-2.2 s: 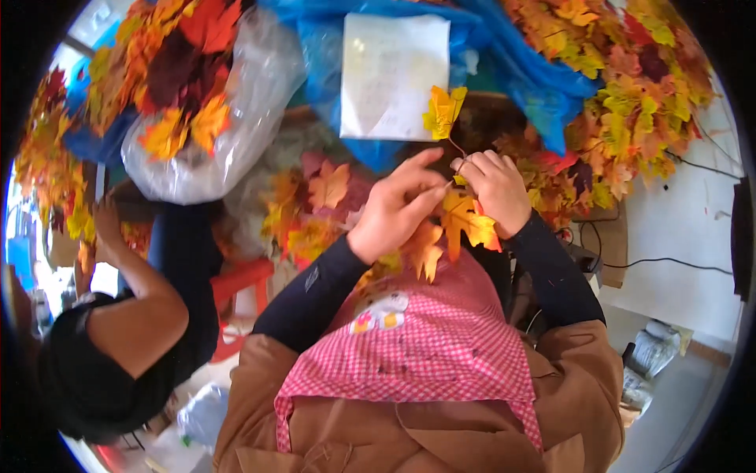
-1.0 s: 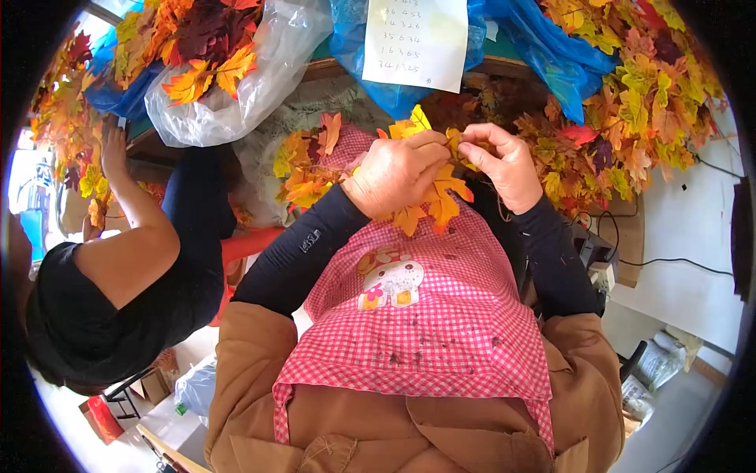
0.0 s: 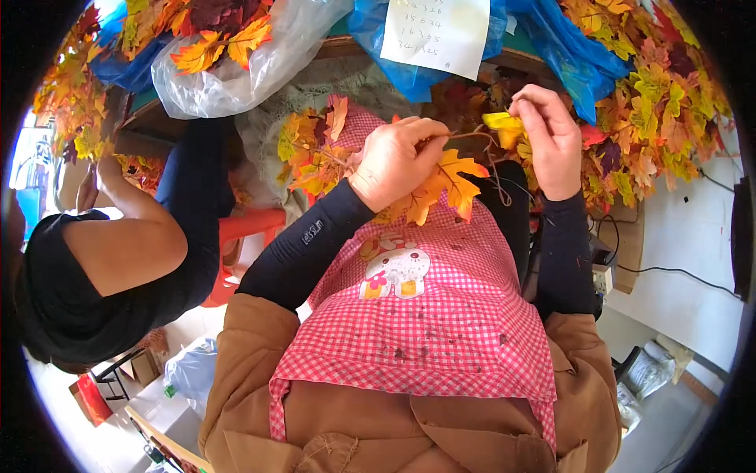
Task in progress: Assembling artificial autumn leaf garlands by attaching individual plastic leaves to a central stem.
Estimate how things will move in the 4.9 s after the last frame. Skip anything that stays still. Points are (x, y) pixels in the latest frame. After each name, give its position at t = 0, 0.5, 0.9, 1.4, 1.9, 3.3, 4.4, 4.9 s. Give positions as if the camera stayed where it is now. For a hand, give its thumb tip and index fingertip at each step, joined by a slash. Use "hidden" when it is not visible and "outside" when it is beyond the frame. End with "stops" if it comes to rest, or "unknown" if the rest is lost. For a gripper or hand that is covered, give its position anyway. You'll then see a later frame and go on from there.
autumn leaf garland on brown stem: (360, 163) (358, 165) (356, 165) (358, 167) (352, 165) (340, 153) (337, 162) (337, 173)
yellow leaf sprig: (503, 127) hidden hidden hidden hidden (447, 164) (441, 180) (428, 188)
left hand: (441, 142)/(442, 134) (442, 135)/(445, 129) (442, 137)/(444, 133) (437, 144)/(435, 137) (433, 142)/(434, 133) (427, 156)/(427, 145) (439, 154)/(437, 150) (427, 173)/(430, 171)
right hand: (519, 108)/(514, 98) (474, 125)/(469, 116) (471, 130)/(467, 121) (459, 139)/(449, 129) (456, 141)/(455, 130) (462, 152)/(463, 148) (453, 142)/(450, 138) outside

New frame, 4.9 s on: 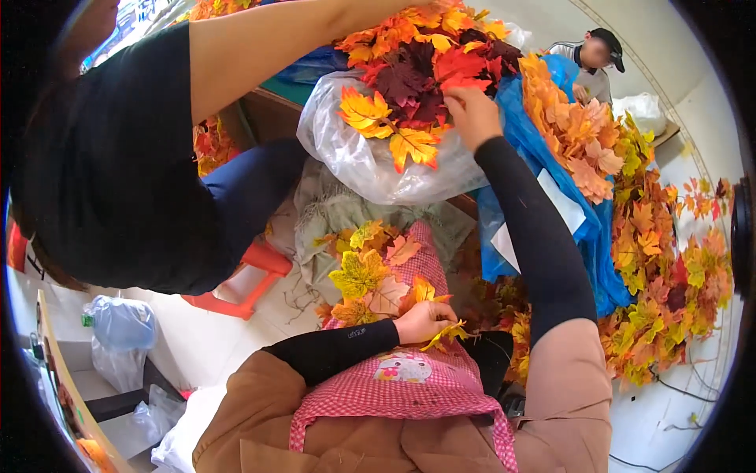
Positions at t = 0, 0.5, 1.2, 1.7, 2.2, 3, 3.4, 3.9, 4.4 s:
autumn leaf garland on brown stem: (384, 284) (383, 288) (390, 297) (411, 297) (411, 303) (409, 299) (409, 296) (400, 295) (398, 291)
yellow leaf sprig: (446, 335) (442, 336) (436, 364) (467, 341) (472, 345) (469, 341) (467, 340) (458, 353) (453, 350)
red maple leaf sprig: (458, 71) (467, 85) (470, 374) (500, 356) (502, 350) (500, 347) (498, 345) (481, 357) (474, 356)
left hand: (452, 324)/(454, 323) (450, 326)/(453, 326) (452, 346)/(453, 341) (480, 315)/(481, 309) (488, 314)/(486, 310) (483, 313)/(482, 309) (481, 311)/(480, 307) (471, 323)/(470, 321) (466, 321)/(467, 319)
right hand: (447, 102)/(449, 97) (471, 72)/(473, 72) (469, 341)/(469, 337) (504, 322)/(504, 312) (509, 316)/(508, 308) (507, 315)/(507, 308) (503, 316)/(503, 309) (488, 322)/(487, 318) (474, 321)/(474, 316)

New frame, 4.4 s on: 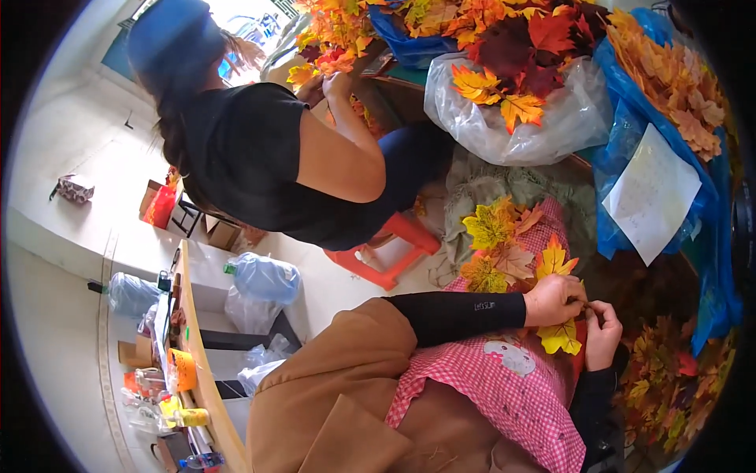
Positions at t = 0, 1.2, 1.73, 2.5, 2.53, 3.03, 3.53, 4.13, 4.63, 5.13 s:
yellow leaf sprig: (559, 336) (537, 334) (536, 337) (535, 338) (535, 338) (533, 338) (538, 338) (537, 338) (537, 338) (541, 323)
red maple leaf sprig: (579, 349) (556, 357) (553, 360) (551, 357) (550, 357) (547, 357) (551, 357) (548, 354) (552, 355) (553, 343)
left hand: (579, 305)/(580, 303) (555, 314)/(558, 309) stops
right hand: (591, 310)/(591, 305) (567, 320)/(568, 312) (568, 320)/(569, 312) unknown

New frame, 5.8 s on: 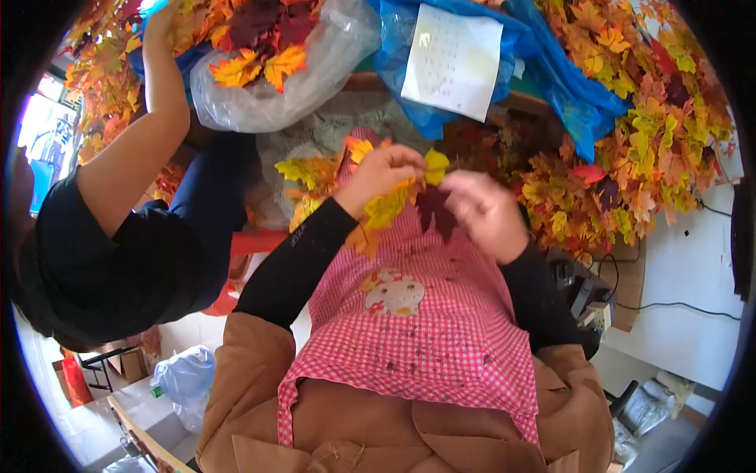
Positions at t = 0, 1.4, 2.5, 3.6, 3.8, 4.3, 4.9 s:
autumn leaf garland on brown stem: (360, 195) (354, 187) (354, 193) (355, 199) (352, 201) (363, 196) (378, 188)
red maple leaf sprig: (435, 213) (427, 218) (435, 232) (441, 235) (435, 233) (443, 236) (464, 213)
orange-yellow leaf sprig: hidden hidden (286, 59) (268, 53) (282, 39) (488, 224) (491, 212)
left hand: (419, 174)/(424, 168) (428, 168)/(426, 165) (428, 198)/(429, 198) (432, 201)/(435, 201) (426, 203)/(429, 201) (447, 199)/(447, 194) (458, 161)/(458, 160)
right hand: (456, 201)/(451, 182) (420, 226)/(426, 198) (467, 67)/(461, 64) (271, 29)/(272, 27) (295, 28)/(295, 25) (479, 189)/(476, 183) (485, 156)/(482, 148)

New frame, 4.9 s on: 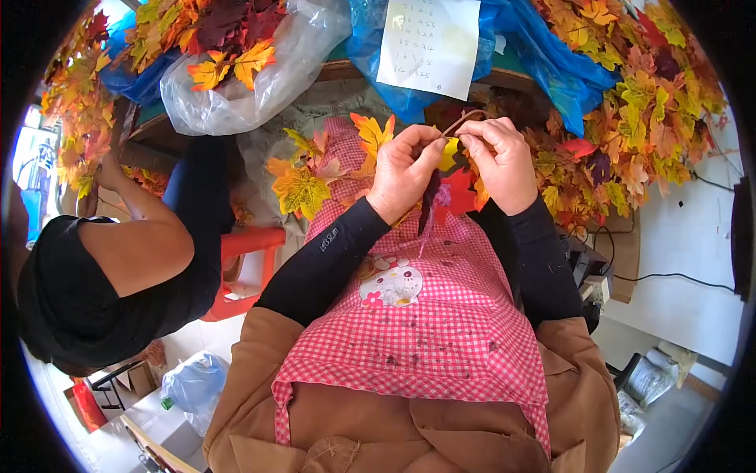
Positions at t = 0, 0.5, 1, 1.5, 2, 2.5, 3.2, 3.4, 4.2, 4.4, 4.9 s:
autumn leaf garland on brown stem: (360, 177) (359, 174) (358, 175) (358, 176) (353, 180) (351, 178) (347, 193) (344, 189) (349, 187) stops
red maple leaf sprig: (451, 195) (449, 191) (448, 194) (447, 195) (445, 200) (425, 188) (407, 220) (403, 215) hidden hidden hidden
orange-yellow leaf sprig: (480, 193) (479, 190) (477, 194) (475, 198) (468, 204) (455, 178) (442, 214) (434, 198) (429, 197) (437, 199) (435, 199)
left hand: (441, 142)/(442, 141) (440, 139)/(438, 138) (440, 144)/(438, 141) (441, 145)/(440, 143) (434, 155)/(433, 153) (413, 150)/(417, 139) (431, 160)/(437, 168) (425, 161)/(427, 165) (421, 169)/(419, 166) (431, 175)/(429, 174) (426, 181)/(426, 180)
right hand: (469, 135)/(466, 127) (464, 136)/(463, 131) (462, 141)/(461, 135) (460, 142)/(457, 137) (452, 154)/(448, 146) (465, 128)/(459, 119) (447, 159)/(444, 151) (443, 156)/(442, 148) (495, 113)/(493, 109) (562, 61)/(558, 62) (585, 44)/(584, 42)

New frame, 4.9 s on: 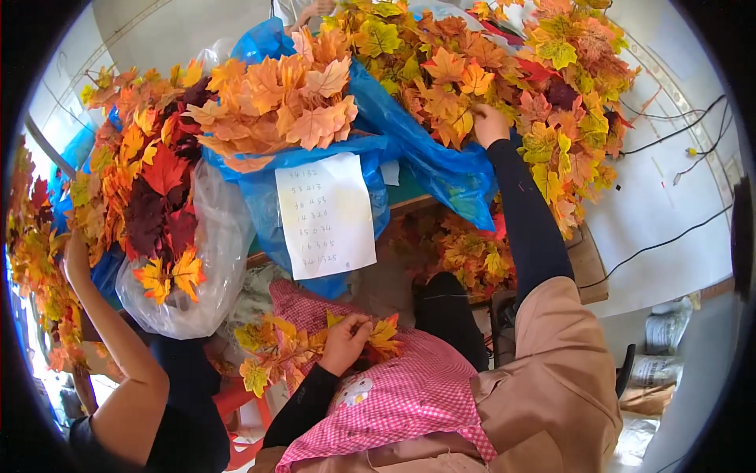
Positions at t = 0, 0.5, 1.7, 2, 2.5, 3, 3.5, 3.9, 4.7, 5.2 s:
red maple leaf sprig: hidden hidden hidden hidden hidden (370, 355) (373, 360) (371, 361) (375, 362) (362, 369)
orange-yellow leaf sprig: (383, 337) (384, 337) (389, 333) (385, 314) (372, 338) (379, 334) (384, 347) (382, 348) (390, 354) (384, 351)
yellow-green leaf sprig: (470, 109) (491, 103) (491, 110) (400, 301) (409, 328) (395, 323) (387, 319) (383, 320) (383, 332) (385, 328)
left hand: (370, 325)/(370, 322) (372, 324)/(371, 322) (381, 335)/(380, 328) (388, 344)/(388, 334) (383, 347)/(383, 342) (359, 319)/(357, 310) (360, 315)/(359, 309) (359, 315)/(358, 309) (360, 316)/(359, 312) (358, 320)/(357, 318)
right hand: (477, 113)/(476, 110) (503, 103)/(504, 103) (491, 88)/(497, 87) (415, 307)/(422, 298) (393, 299)/(394, 303) (381, 302)/(375, 300) (374, 296)/(370, 294) (369, 295)/(366, 293) (371, 303)/(367, 298) (367, 308)/(363, 304)

